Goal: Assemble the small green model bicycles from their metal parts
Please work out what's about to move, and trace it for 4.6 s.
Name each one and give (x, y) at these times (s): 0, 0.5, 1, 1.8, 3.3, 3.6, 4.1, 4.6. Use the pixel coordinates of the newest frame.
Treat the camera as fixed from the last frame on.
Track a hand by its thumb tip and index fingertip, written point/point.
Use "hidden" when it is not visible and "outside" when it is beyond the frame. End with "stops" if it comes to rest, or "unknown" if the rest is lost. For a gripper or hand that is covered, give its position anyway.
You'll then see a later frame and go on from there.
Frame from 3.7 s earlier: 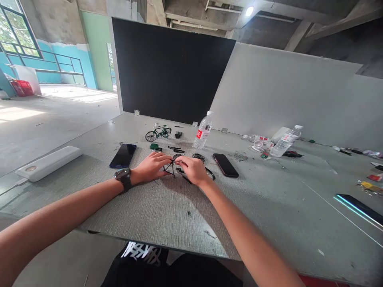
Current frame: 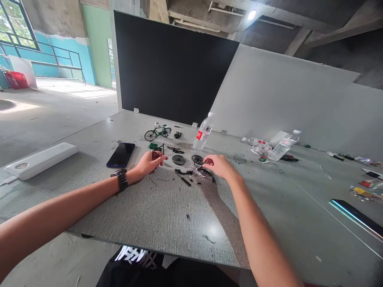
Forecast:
dark green model bicycle frame: (159, 151) (159, 152) (162, 153) (164, 157) (165, 159) stops
curved model mudguard with wire stays: (204, 171) (201, 167) (192, 153) (180, 152) (165, 163) (164, 164) (161, 164) (158, 164)
left hand: (168, 156)/(165, 161) (168, 157)/(165, 163) (169, 160)/(166, 165) (171, 164)/(167, 170) (170, 168)/(165, 173) (171, 169)/(161, 177) (171, 168)/(161, 176) (171, 168)/(166, 174)
right hand: (203, 165)/(203, 164) (203, 174)/(205, 172) (192, 158)/(193, 157) (180, 157)/(178, 153) (172, 165)/(167, 162) stops

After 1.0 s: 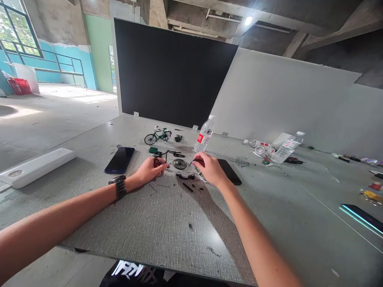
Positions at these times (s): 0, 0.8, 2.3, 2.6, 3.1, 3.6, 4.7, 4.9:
dark green model bicycle frame: (162, 158) (164, 162) (165, 164) stops
curved model mudguard with wire stays: (194, 163) (181, 161) (163, 172) (163, 173) (159, 174) (156, 174) (159, 178) (159, 178)
left hand: (170, 165)/(166, 170) (172, 169)/(167, 175) (170, 173)/(165, 179) (171, 175)/(161, 183) (172, 174)/(161, 182) (172, 173)/(166, 180) (173, 173)/(161, 183) (173, 172)/(160, 183)
right hand: (193, 162)/(194, 161) (181, 162)/(179, 158) (172, 170)/(167, 168) (172, 171)/(166, 169) stops

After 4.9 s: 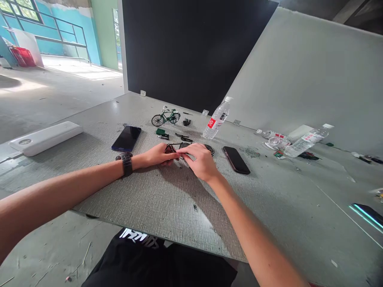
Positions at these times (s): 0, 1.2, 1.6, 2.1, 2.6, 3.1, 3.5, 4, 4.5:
curved model mudguard with wire stays: (180, 154) (181, 146) (182, 146) (181, 148) (182, 149) (184, 150) (185, 148) (184, 149) (183, 146)
left hand: (183, 155)/(169, 165) (180, 153)/(176, 161) (178, 150)/(176, 158) (178, 151)/(176, 158) (180, 159)/(170, 168) (174, 138)/(176, 157) (181, 150)/(173, 160) (180, 147)/(172, 159) (179, 147)/(172, 159)
right hand: (182, 153)/(176, 153) (189, 148)/(184, 142) (188, 148)/(183, 144) (183, 152)/(180, 148) (179, 158)/(174, 146) (178, 155)/(180, 144) (177, 152)/(180, 148) (177, 152)/(177, 146) (179, 149)/(179, 143)

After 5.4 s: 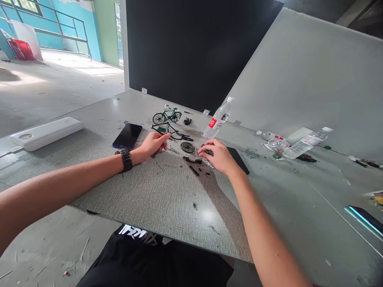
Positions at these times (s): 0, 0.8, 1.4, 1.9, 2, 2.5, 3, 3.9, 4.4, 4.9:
dark green model bicycle frame: (166, 131) (165, 130) (165, 130) (166, 131) (166, 131) (167, 131) (169, 135) (172, 138) (174, 140) (174, 142)
curved model mudguard with wire stays: (203, 153) (202, 158) (208, 163) (208, 163) (208, 163) (208, 163) (208, 163) hidden hidden hidden
curved model mudguard with wire stays: hidden hidden (211, 162) (211, 162) (211, 162) (210, 159) (206, 142) (183, 144) (183, 142) (183, 145)
left hand: (170, 133)/(166, 147) (169, 133)/(165, 148) (170, 133)/(165, 148) (171, 134)/(165, 149) (171, 134)/(165, 149) (172, 135)/(165, 150) (173, 138)/(167, 152) (178, 143)/(172, 156) (179, 148)/(179, 156) (181, 153)/(177, 158)
right hand: (200, 153)/(199, 153) (197, 160)/(196, 159) (206, 151)/(204, 153) (213, 156)/(209, 156) (213, 157)/(209, 157) (210, 156)/(208, 158) (208, 142)/(205, 135) (189, 143)/(191, 141) (190, 142)/(189, 138) (185, 144)/(186, 141)

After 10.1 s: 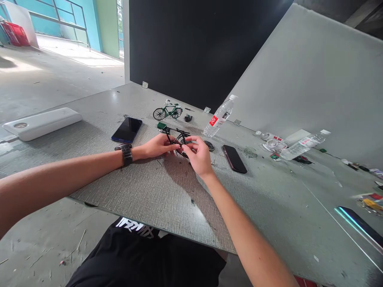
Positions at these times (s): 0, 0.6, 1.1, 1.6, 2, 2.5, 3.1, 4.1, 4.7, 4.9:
left hand: (182, 147)/(181, 151) (181, 145)/(179, 151) (181, 145)/(179, 150) (181, 150)/(179, 151) (181, 149)/(179, 146) (180, 144)/(179, 142) (179, 144)/(179, 145) (179, 143)/(180, 145) (179, 142)/(180, 142) (179, 142)/(181, 139)
right hand: (182, 145)/(185, 141) (182, 144)/(185, 140) (182, 143)/(185, 146) (180, 143)/(183, 147) (181, 143)/(183, 147) (179, 144)/(183, 148) (178, 144)/(180, 150) (179, 144)/(180, 150) (179, 144)/(182, 144) (178, 144)/(183, 143)

